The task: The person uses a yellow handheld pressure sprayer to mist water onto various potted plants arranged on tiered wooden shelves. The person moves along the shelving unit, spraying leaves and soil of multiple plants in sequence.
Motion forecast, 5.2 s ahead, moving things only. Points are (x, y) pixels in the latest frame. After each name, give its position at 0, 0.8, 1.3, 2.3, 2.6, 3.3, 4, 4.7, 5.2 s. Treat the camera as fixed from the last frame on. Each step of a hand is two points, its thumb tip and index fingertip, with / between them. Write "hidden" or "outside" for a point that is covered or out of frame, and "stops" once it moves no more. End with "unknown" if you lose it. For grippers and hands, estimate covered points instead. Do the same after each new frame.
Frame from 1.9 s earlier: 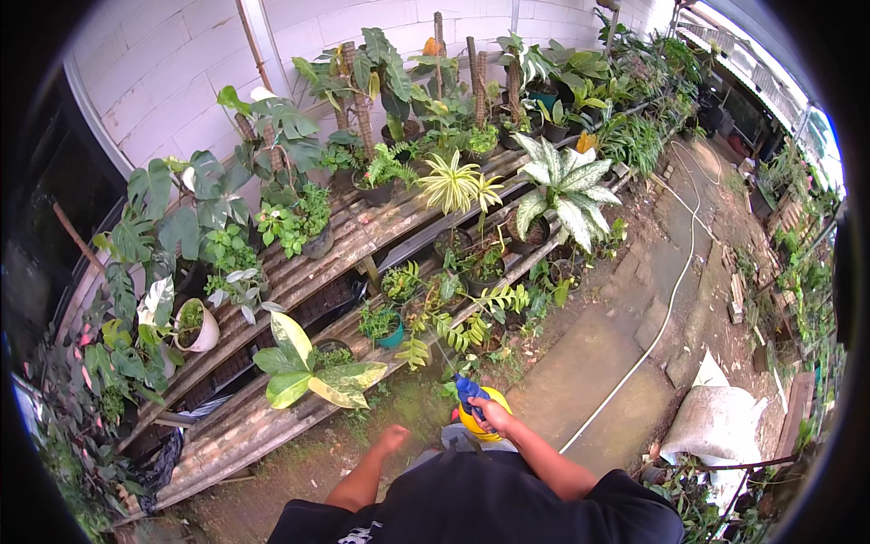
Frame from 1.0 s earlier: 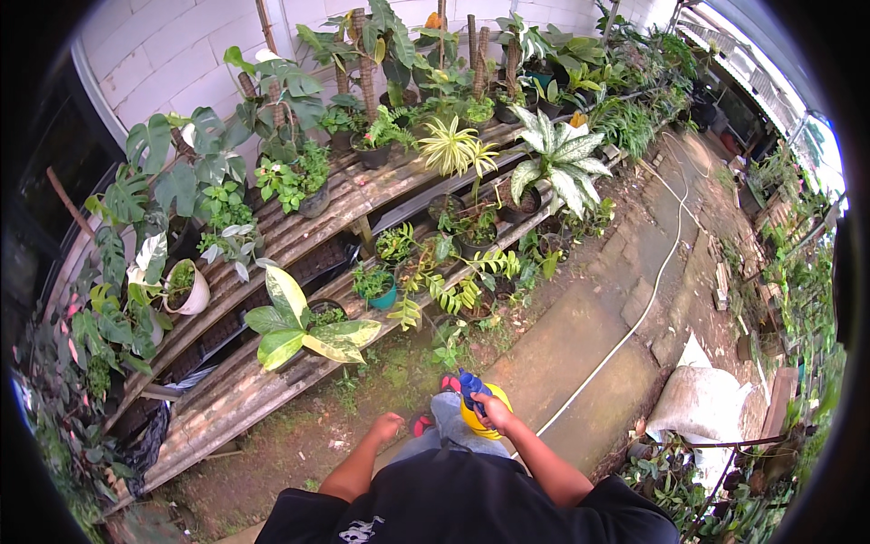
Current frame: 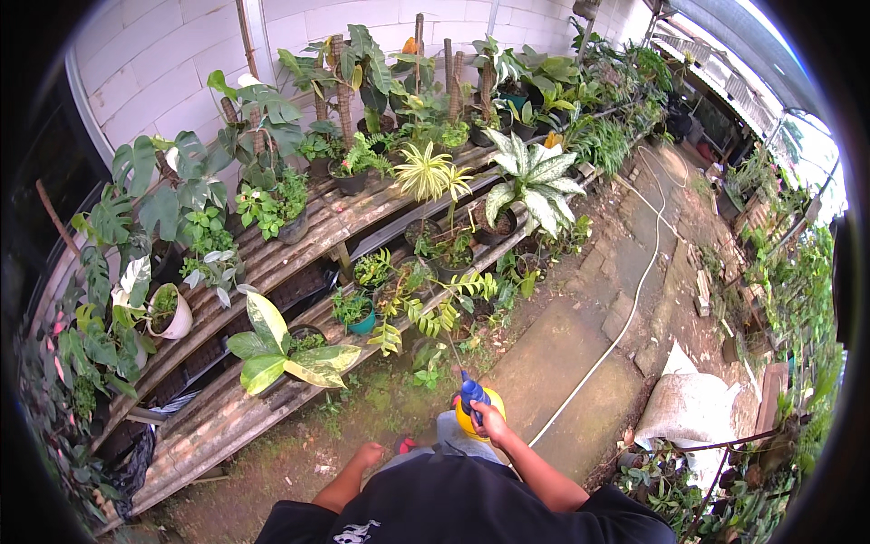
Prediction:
yellow pressure sprayer with blue top: (478, 408) (524, 357) (524, 343) (524, 336) stops
left hand: (387, 448)/(383, 451) (424, 380)/(422, 381) (411, 395)/(409, 402) (419, 395)/(416, 398) stops
right hand: (473, 402)/(478, 421) (512, 354)/(516, 371) (519, 342)/(527, 360) (519, 332)/(526, 349) (521, 333)/(526, 351) stops

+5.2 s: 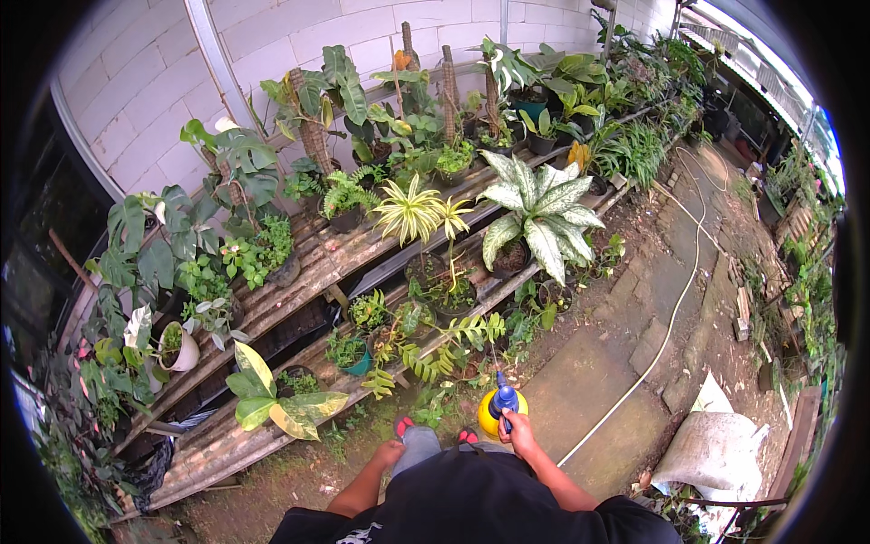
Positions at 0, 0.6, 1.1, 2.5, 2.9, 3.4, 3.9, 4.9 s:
yellow pressure sprayer with blue top: (503, 411) (499, 420) (502, 426) (516, 436) (524, 448) (516, 428) (496, 437) (500, 432)
left hand: (406, 446)/(406, 450) (403, 450)/(403, 452) (407, 447)/(405, 447) (450, 422)/(447, 416) (504, 417)/(495, 416) (535, 394)/(527, 391) (548, 405)/(535, 392) (524, 405)/(516, 401)
right hand: (507, 408)/(506, 432) (501, 415)/(502, 437) (495, 421)/(502, 439) (498, 417)/(502, 434) (495, 431)/(490, 444) (508, 426)/(506, 445) (495, 426)/(494, 445) (488, 434)/(486, 446)

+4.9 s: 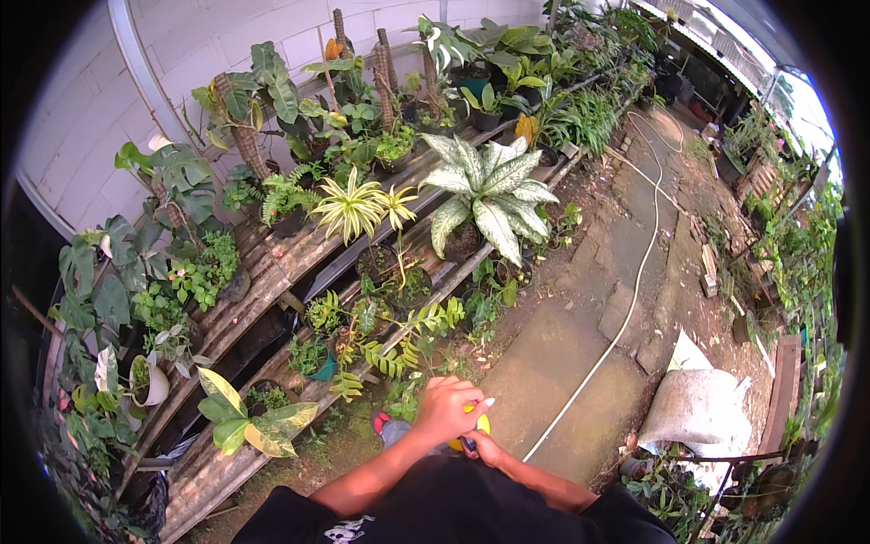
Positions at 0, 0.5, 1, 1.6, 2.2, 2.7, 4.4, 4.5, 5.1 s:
yellow pressure sprayer with blue top: (472, 428) (448, 421) (426, 394) (375, 391) (387, 393) (421, 393) (468, 354) (468, 355) (482, 340)
left hand: (490, 403)/(481, 400) (437, 392)/(433, 374) (352, 419)/(349, 427) (345, 417)/(345, 424) (347, 429)/(346, 434) (363, 409)/(364, 416) (399, 430)/(400, 436) stops
right hand: (461, 428)/(461, 441) (454, 425)/(458, 447) (436, 402)/(438, 426) (390, 396)/(395, 422) (401, 401)/(405, 426) (436, 399)/(442, 423) (483, 354)/(494, 376) (484, 354)/(494, 376) (495, 342)/(502, 365)

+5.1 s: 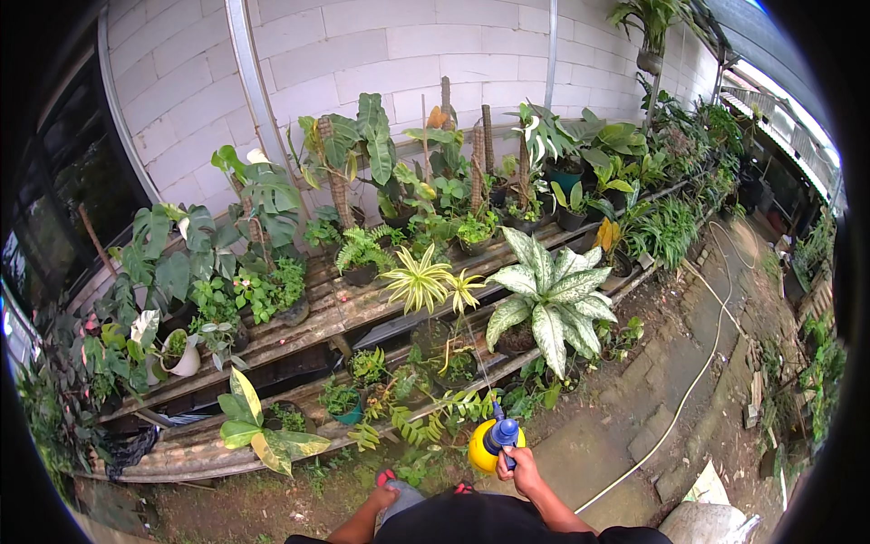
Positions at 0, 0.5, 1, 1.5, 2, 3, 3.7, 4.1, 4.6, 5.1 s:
yellow pressure sprayer with blue top: (498, 442) (498, 450) (498, 455) (499, 459) (495, 464) (404, 488) (378, 498) (400, 505) (445, 491) (420, 523)
left hand: (400, 490)/(396, 497) (402, 495)/(395, 499) (404, 494)/(400, 498) (389, 510)/(383, 510) (377, 536)/(372, 535) (359, 479)/(362, 482) (406, 484)/(398, 482) (438, 483)/(422, 484) (462, 469)/(446, 478) (425, 489)/(416, 503)
right hand: (509, 447)/(508, 469) (508, 450)/(506, 472) (509, 457)/(507, 478) (509, 461)/(507, 482) (504, 465)/(503, 486) (417, 490)/(415, 512) (392, 492)/(385, 509) (415, 496)/(405, 512) (442, 490)/(441, 508) (419, 513)/(425, 532)

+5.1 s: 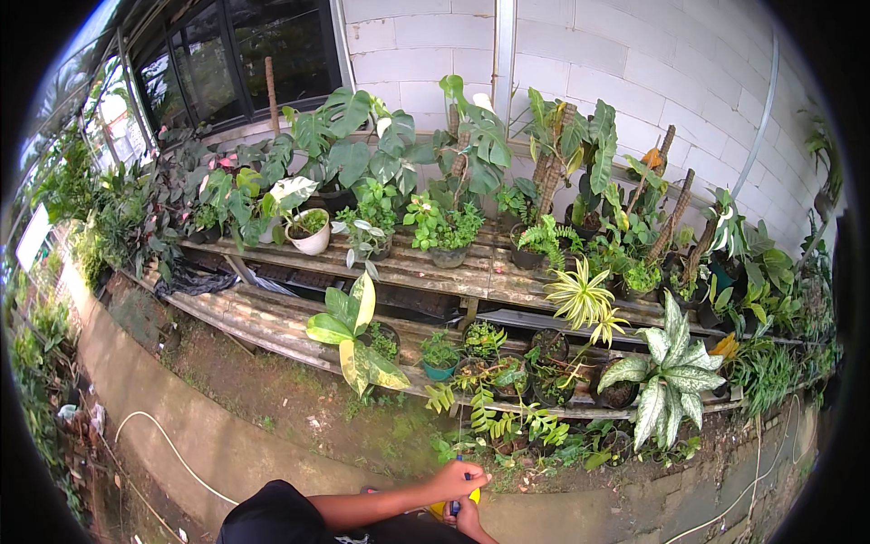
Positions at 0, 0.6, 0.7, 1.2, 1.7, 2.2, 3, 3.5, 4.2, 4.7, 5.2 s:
yellow pressure sprayer with blue top: (455, 503) (312, 445) (289, 438) (270, 393) (258, 312) (223, 296) (212, 297) (226, 317) (216, 300) stops
left hand: (491, 477)/(470, 485) (324, 478)/(314, 478) (305, 464)/(300, 463) (270, 372)/(270, 372) (264, 299)/(253, 306) (229, 256)/(233, 254) (213, 264)/(206, 268) (239, 301)/(241, 297) (220, 265)/(222, 263) (215, 274)/(221, 271) (222, 271)/(226, 269)
right hand: (457, 493)/(449, 513) (336, 473)/(337, 477) (319, 465)/(321, 468) (287, 401)/(286, 417) (277, 338)/(276, 355) (246, 303)/(239, 320) (236, 308)/(232, 326) (246, 317)/(236, 331) (241, 312)/(233, 329) (244, 319)/(237, 334) (247, 315)/(239, 330)

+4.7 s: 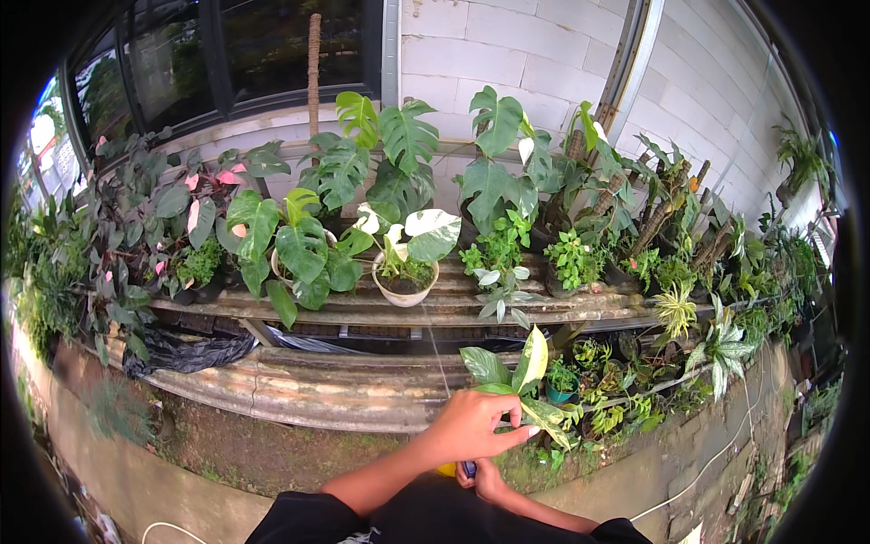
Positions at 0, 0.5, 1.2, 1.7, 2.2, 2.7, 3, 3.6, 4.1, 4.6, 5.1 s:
yellow pressure sprayer with blue top: (454, 466) (455, 459) (417, 437) (415, 431) (417, 424) (415, 416) (423, 410) (420, 393) (409, 387) (414, 385) (411, 379)
left hand: (532, 435)/(512, 423) (531, 424)/(511, 415) (485, 396)/(475, 385) (467, 399)/(444, 401) (422, 392)/(420, 384) (393, 419)/(392, 411) (411, 411)/(404, 390) (448, 392)/(441, 392) (432, 389)/(426, 393) (415, 395)/(409, 374) (414, 399)/(413, 378)
right hand: (469, 451)/(465, 474) (467, 443)/(464, 467) (430, 425)/(427, 447) (428, 421)/(423, 444) (428, 424)/(422, 450) (427, 420)/(423, 444) (434, 414)/(429, 440) (423, 411)/(418, 407) (411, 403)/(407, 402) (420, 398)/(416, 402) (412, 403)/(406, 404)

